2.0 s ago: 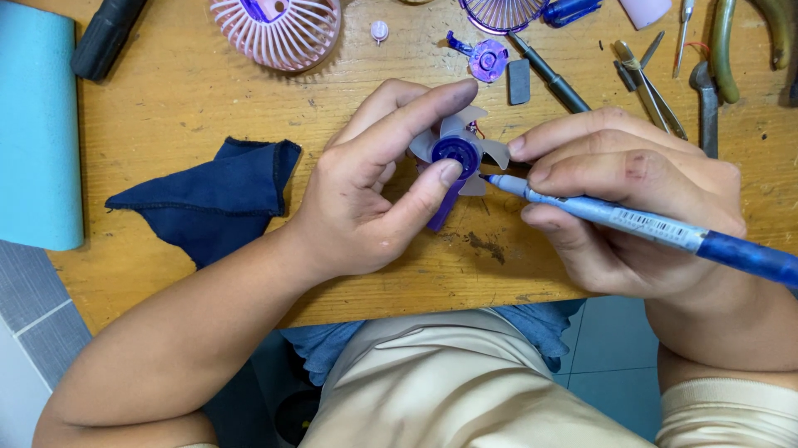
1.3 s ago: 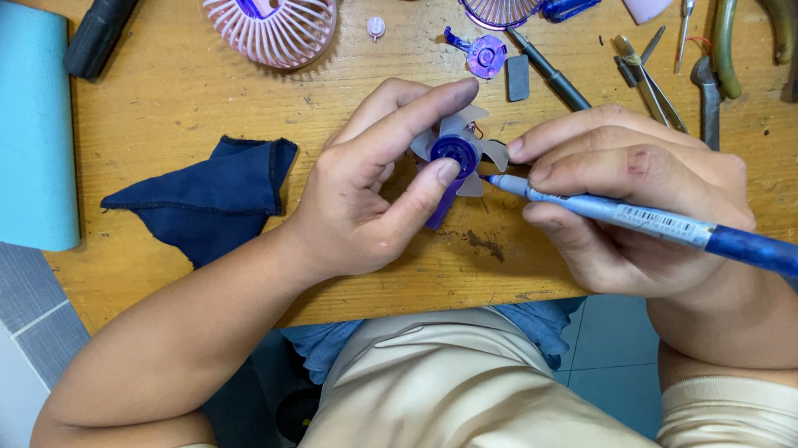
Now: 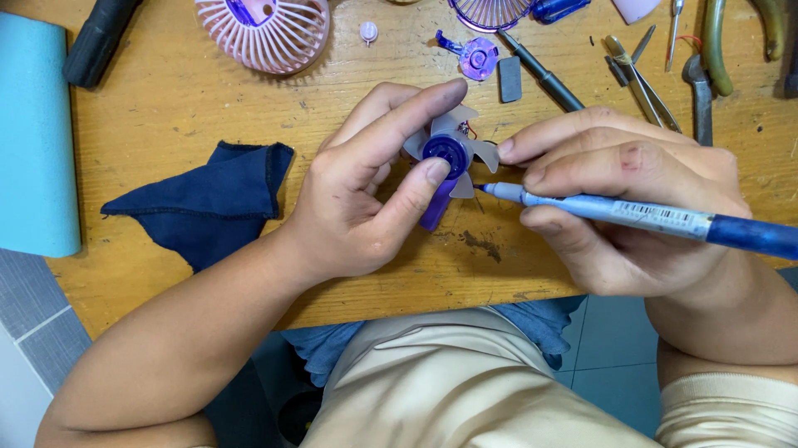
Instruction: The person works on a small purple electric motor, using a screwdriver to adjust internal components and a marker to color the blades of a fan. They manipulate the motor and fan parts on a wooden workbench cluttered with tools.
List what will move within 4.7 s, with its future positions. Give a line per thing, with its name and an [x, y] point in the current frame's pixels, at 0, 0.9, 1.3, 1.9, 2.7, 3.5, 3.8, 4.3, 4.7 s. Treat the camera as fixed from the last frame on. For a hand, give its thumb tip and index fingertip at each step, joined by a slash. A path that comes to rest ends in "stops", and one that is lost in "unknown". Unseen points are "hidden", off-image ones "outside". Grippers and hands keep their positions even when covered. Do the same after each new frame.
blue marker pen: [646, 215] [643, 221] [640, 231] [638, 233] [683, 202] [673, 226] [670, 224] [669, 224] [662, 229]
left hand: [440, 162]/[452, 87] [438, 160]/[453, 87] [438, 158]/[450, 86] [437, 157]/[450, 84] [447, 166]/[460, 102] [443, 160]/[455, 94] stops
right hand: [523, 210]/[538, 188] [523, 217]/[538, 195] [520, 220]/[535, 199] [518, 223]/[532, 200] [599, 211]/[590, 166] [569, 217]/[579, 185] [564, 215]/[574, 186] [562, 216]/[571, 188] [554, 217]/[568, 191]

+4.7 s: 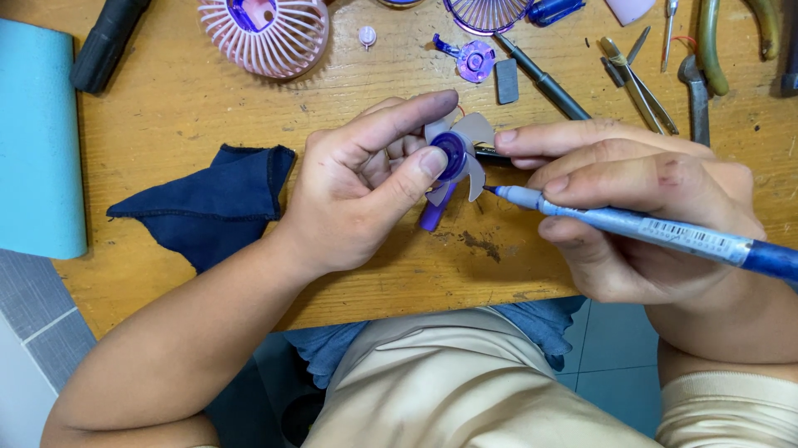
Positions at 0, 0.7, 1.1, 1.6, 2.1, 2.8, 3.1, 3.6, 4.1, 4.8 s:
translucent fan propeller with purple hub: [450, 156] [450, 155] [458, 167] stops
blue marker pen: [652, 229] [653, 224] [664, 213] [681, 206] [666, 224] [664, 228] [663, 227] [660, 235] [587, 205] [654, 237]
left hand: [438, 160]/[451, 97] [438, 160]/[453, 100] [445, 175]/[462, 106] [442, 178]/[478, 129] [440, 176]/[477, 135] [440, 173]/[476, 134] [439, 173]/[476, 133] [438, 173]/[475, 131] [438, 171]/[470, 150] [437, 165]/[468, 144]
right hand: [548, 218]/[561, 192] [552, 219]/[561, 190] [575, 223]/[575, 183] [601, 213]/[591, 172] [564, 218]/[571, 186] [564, 222]/[569, 191] [563, 221]/[568, 194] [559, 228]/[567, 198] [531, 185]/[538, 157] [552, 204]/[566, 175]

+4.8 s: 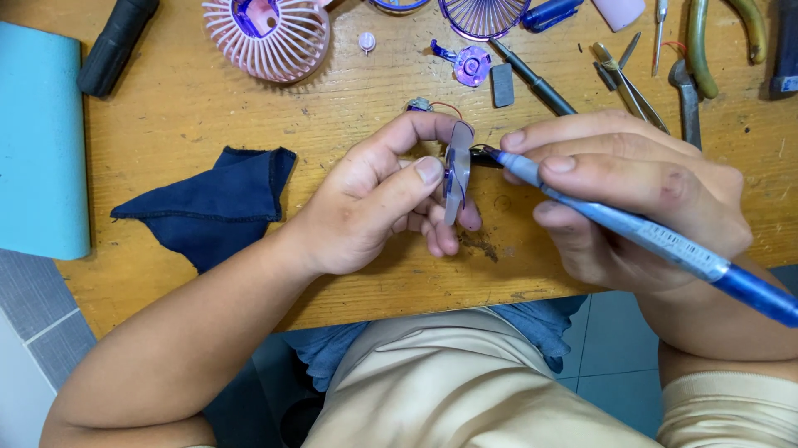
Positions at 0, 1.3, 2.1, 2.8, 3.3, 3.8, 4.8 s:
blue marker pen: [642, 231] [642, 230] [661, 171] [660, 179] [660, 182] [659, 198] [642, 224]
left hand: [435, 166]/[464, 146] [446, 172]/[456, 136] [449, 182]/[458, 130] [452, 182]/[460, 132] [451, 183]/[458, 132] [447, 176]/[456, 142] [446, 175]/[460, 149]
right hand: [545, 202]/[558, 173] [544, 201]/[547, 168] [585, 172]/[570, 153] [574, 188]/[561, 161] [578, 189]/[564, 160] [580, 196]/[569, 159] [553, 200]/[546, 171]

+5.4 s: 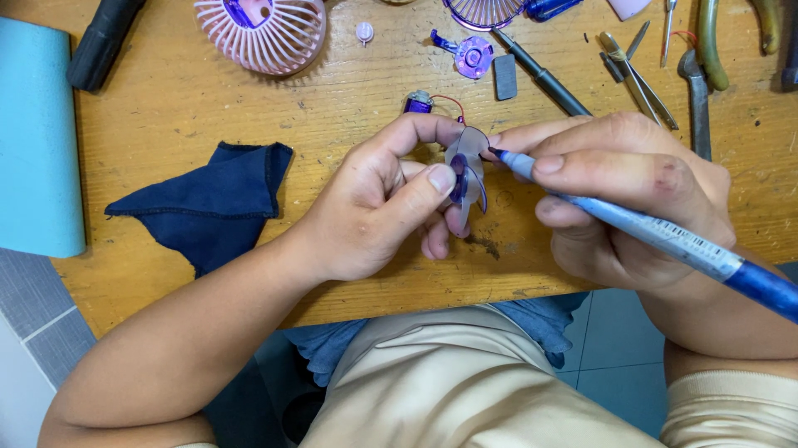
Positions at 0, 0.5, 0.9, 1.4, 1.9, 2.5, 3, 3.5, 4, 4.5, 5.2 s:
blue marker pen: [651, 231] [642, 231] [638, 236] [651, 220] [642, 238] [640, 246] [638, 249] [646, 253] [640, 255] [638, 254] [632, 257]
left hand: [448, 174]/[464, 148] [445, 172]/[468, 145] [446, 172]/[469, 144] [443, 172]/[477, 154] [447, 180]/[479, 159] [447, 182]/[477, 157] [449, 185]/[476, 156] [450, 187]/[479, 155] [451, 184]/[482, 162] stops
right hand: [557, 201]/[551, 174] [552, 203]/[541, 175] [552, 200]/[543, 177] [548, 196]/[559, 159] [538, 200]/[555, 171] [534, 202]/[554, 178] [530, 202]/[548, 181] [537, 208]/[559, 183] [533, 206]/[556, 183] [530, 205]/[551, 183] [524, 208]/[538, 189]

